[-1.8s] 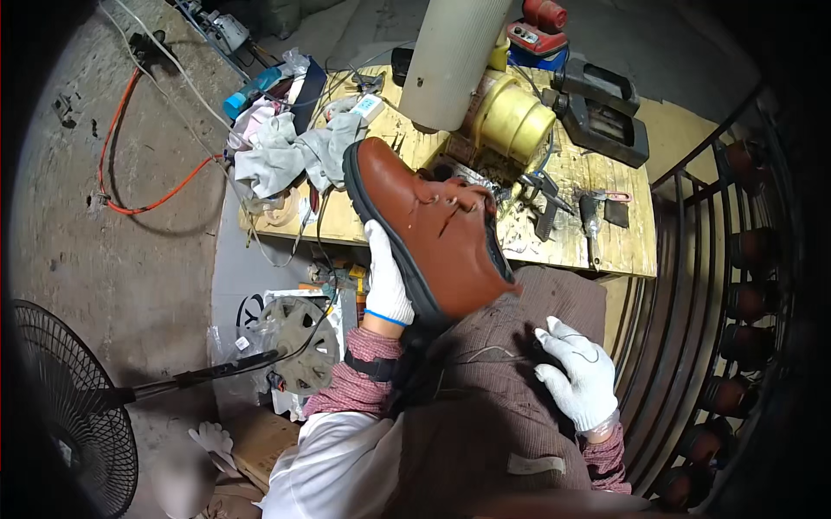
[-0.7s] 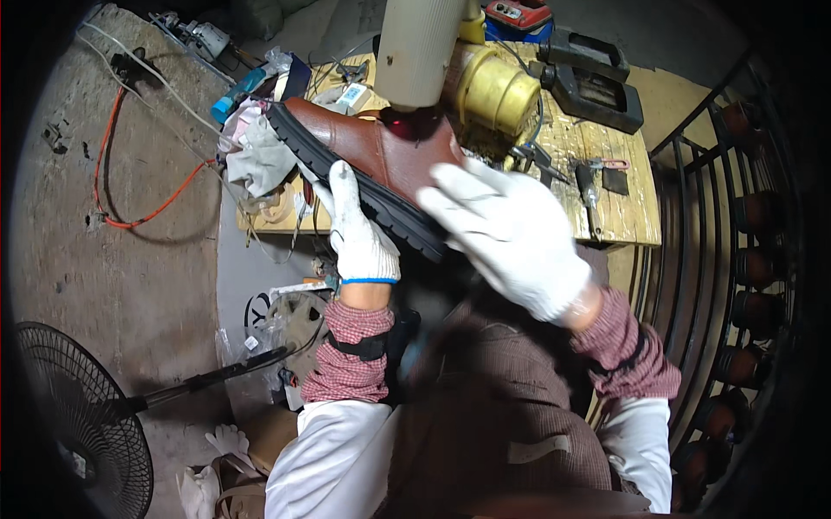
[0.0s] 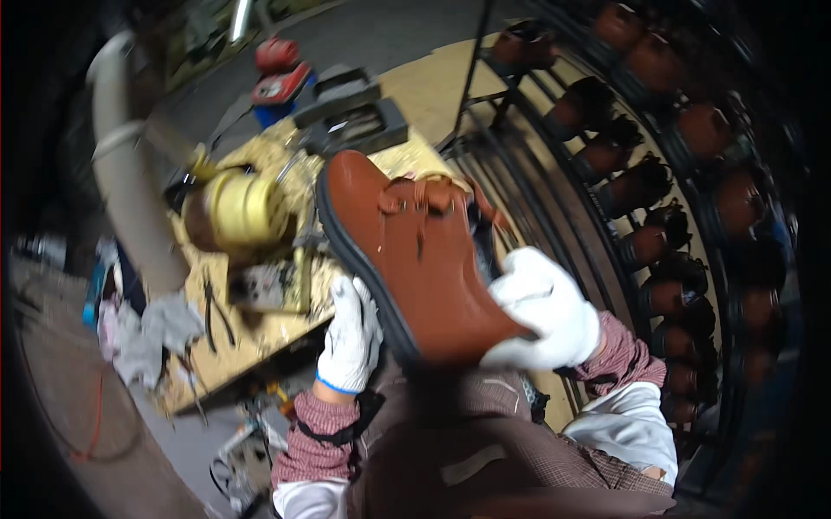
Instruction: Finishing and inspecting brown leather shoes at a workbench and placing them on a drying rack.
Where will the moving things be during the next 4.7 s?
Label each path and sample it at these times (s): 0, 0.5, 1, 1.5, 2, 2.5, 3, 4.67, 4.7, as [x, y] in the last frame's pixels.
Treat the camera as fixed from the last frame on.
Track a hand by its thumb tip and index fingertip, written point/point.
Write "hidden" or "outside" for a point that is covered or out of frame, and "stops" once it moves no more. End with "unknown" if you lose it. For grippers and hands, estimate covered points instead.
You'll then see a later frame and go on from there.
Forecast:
brown leather shoe: [409, 259] [544, 56] [553, 69] stops
brown leather shoe: [522, 49] [522, 49] [489, 68] [279, 360] [237, 343] [236, 312] [176, 288] [517, 41] [515, 46]
left hand: [335, 282]/[370, 259] [378, 289]/[380, 292] [375, 278]/[389, 262] [251, 387]/[272, 347] [221, 371]/[234, 334] [190, 334]/[215, 302] [156, 299]/[140, 303] [355, 274]/[374, 270] [352, 274]/[371, 270]
right hand: [480, 365]/[485, 316] [538, 67]/[553, 54] [494, 57]/[502, 58] [440, 397]/[410, 354] [441, 384]/[426, 354] [436, 379]/[423, 350] [436, 360]/[425, 332] [514, 58]/[522, 54] [517, 60]/[523, 54]

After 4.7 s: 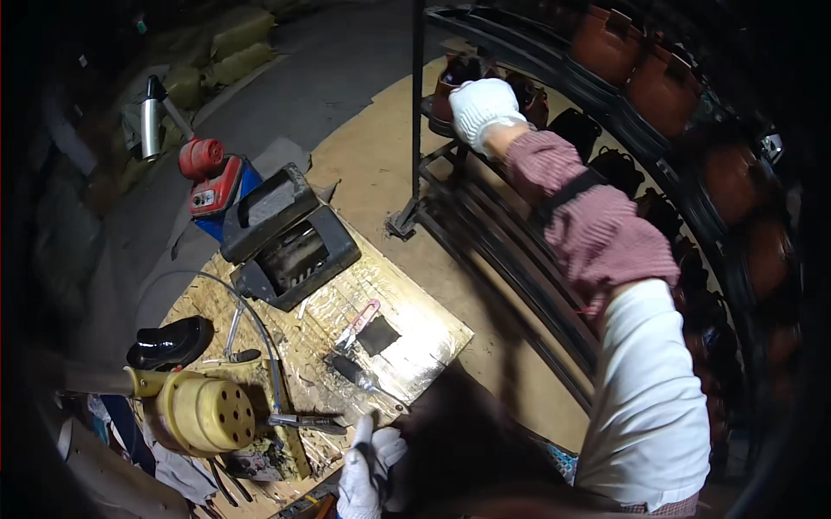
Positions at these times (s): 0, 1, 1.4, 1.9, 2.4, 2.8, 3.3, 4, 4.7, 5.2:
brown leather shoe: [605, 49] [280, 514] [249, 513] [250, 501] [179, 514] outside outside outside [635, 51] [635, 51]
brown leather shoe: [662, 91] [662, 91] [662, 91] [662, 91] [662, 91] [662, 91] [662, 91] [662, 91] [659, 101] [349, 494]
left hand: [339, 445]/[359, 415] outside/[281, 497] outside/[235, 497] outside/[228, 483] [172, 494]/[151, 488] [177, 515]/[172, 490] outside/[198, 514] outside/[311, 487] [313, 497]/[341, 444] [307, 505]/[337, 472]
right hand: [463, 118]/[468, 107] outside [462, 518]/[443, 500] outside/[435, 505] [459, 494]/[440, 477] outside [445, 507]/[446, 494] outside [636, 35]/[652, 21] outside

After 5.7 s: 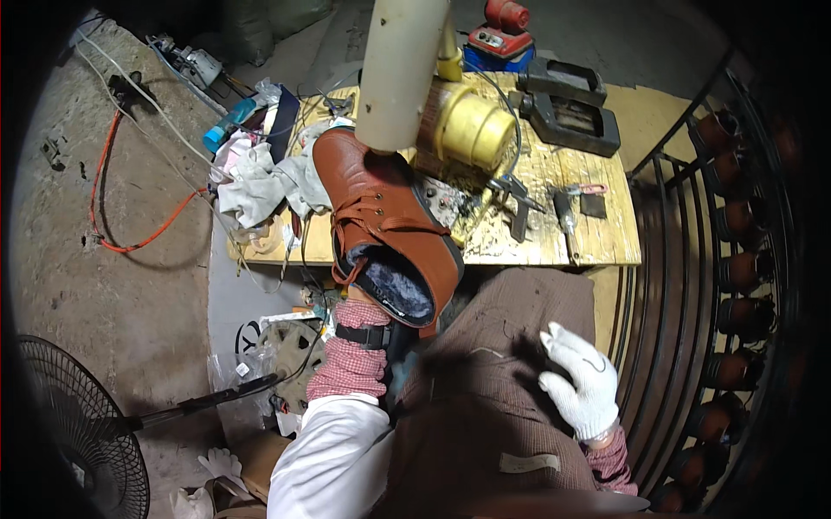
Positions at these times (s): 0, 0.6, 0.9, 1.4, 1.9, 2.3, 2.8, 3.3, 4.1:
brown leather shoe: [386, 231] [400, 242] [393, 211] [346, 154] [365, 215] [513, 287] hidden hidden hidden
left hand: [349, 247]/[387, 231] [338, 239]/[387, 221] [341, 209]/[369, 193] [311, 146]/[289, 158] [325, 229]/[317, 217] [422, 263]/[459, 247] [513, 260]/[537, 255] [483, 261]/[520, 254] [326, 224]/[366, 197]
right hand: [540, 376]/[547, 341] [529, 367]/[533, 335] [535, 370]/[540, 343] [531, 344]/[536, 314] [442, 309]/[441, 301] [543, 400]/[562, 343] [791, 233]/[800, 245] unknown

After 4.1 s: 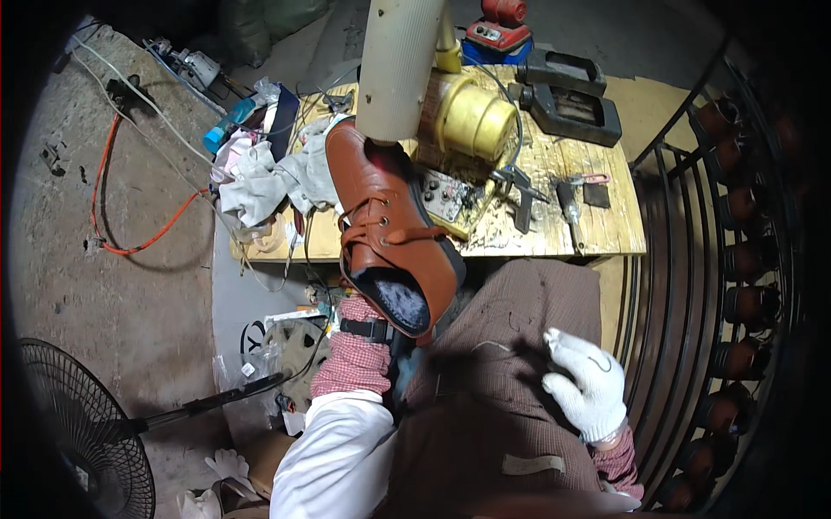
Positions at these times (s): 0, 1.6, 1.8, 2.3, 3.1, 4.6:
brown leather shoe: [392, 231] [361, 160] [356, 191] [357, 189] [693, 386] hidden
left hand: [336, 217]/[375, 190] [326, 147]/[299, 154] [332, 196]/[303, 179] [318, 173]/[305, 183] [487, 297]/[504, 274] [372, 246]/[401, 233]
right hand: [543, 379]/[552, 346] [528, 317]/[527, 283] [479, 279]/[461, 235] [527, 368]/[531, 359] [594, 455]/[626, 439] [543, 370]/[554, 324]

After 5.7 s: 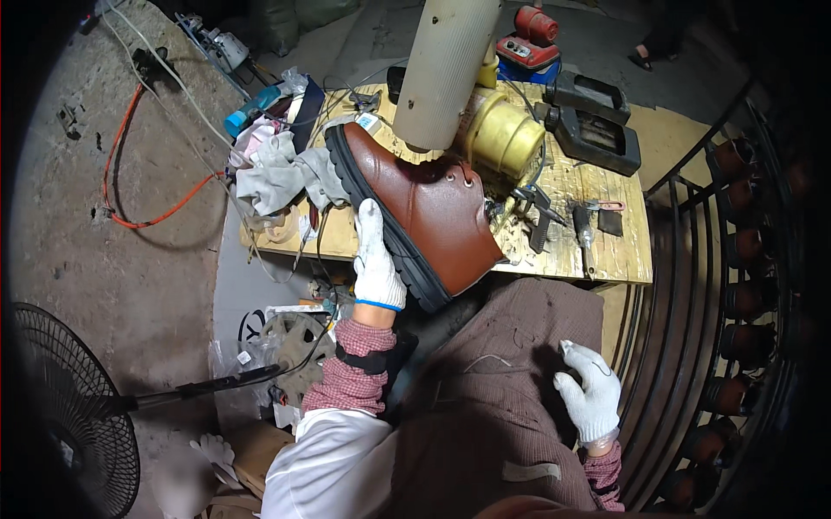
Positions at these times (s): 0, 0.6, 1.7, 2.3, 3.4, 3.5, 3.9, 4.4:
brown leather shoe: [415, 214] [404, 166] [460, 217] [755, 411] hidden hidden hidden hidden
brown leather shoe: hidden hidden hidden hidden [504, 298] [432, 279] [413, 217] [424, 257]
left hand: [366, 210]/[381, 197] [348, 141]/[316, 144] [332, 219]/[362, 203] [498, 276]/[535, 271] [415, 264]/[460, 251] [378, 280]/[409, 264] [375, 227]/[403, 213] [352, 247]/[398, 226]
right hand: [557, 378]/[566, 356] [544, 344]/[552, 314] [521, 374]/[538, 318] unknown

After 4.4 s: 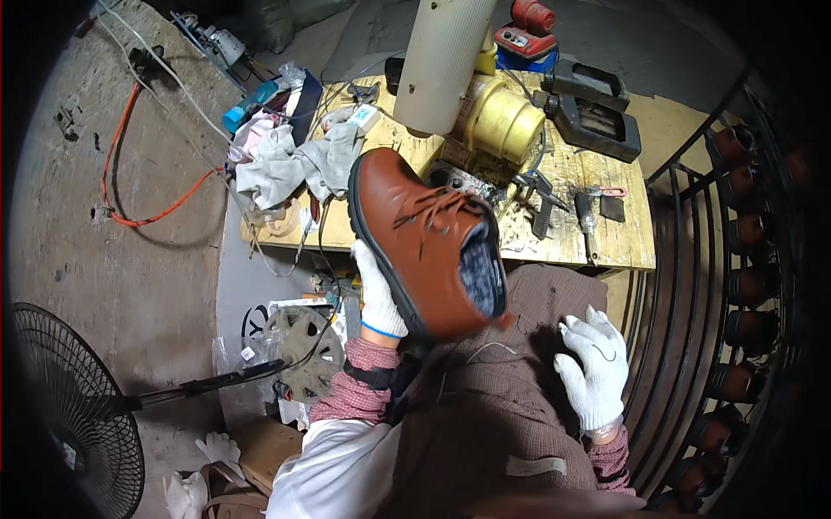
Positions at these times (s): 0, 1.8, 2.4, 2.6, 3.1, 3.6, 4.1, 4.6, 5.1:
brown leather shoe: [426, 247] [363, 197] [677, 447] hidden hidden hidden hidden hidden hidden
brown leather shoe: hidden hidden hidden hidden hidden [623, 338] [403, 217] [392, 256] [424, 240]
left hand: [353, 240]/[398, 218] [315, 200]/[319, 189] [536, 253]/[568, 258] [515, 261]/[549, 268] [530, 260]/[560, 268] [446, 278]/[501, 272] [378, 208]/[411, 196] [348, 241]/[394, 219] [359, 241]/[413, 216]
right hand: [556, 358]/[568, 334] [541, 376]/[542, 360] [634, 511]/outside unknown

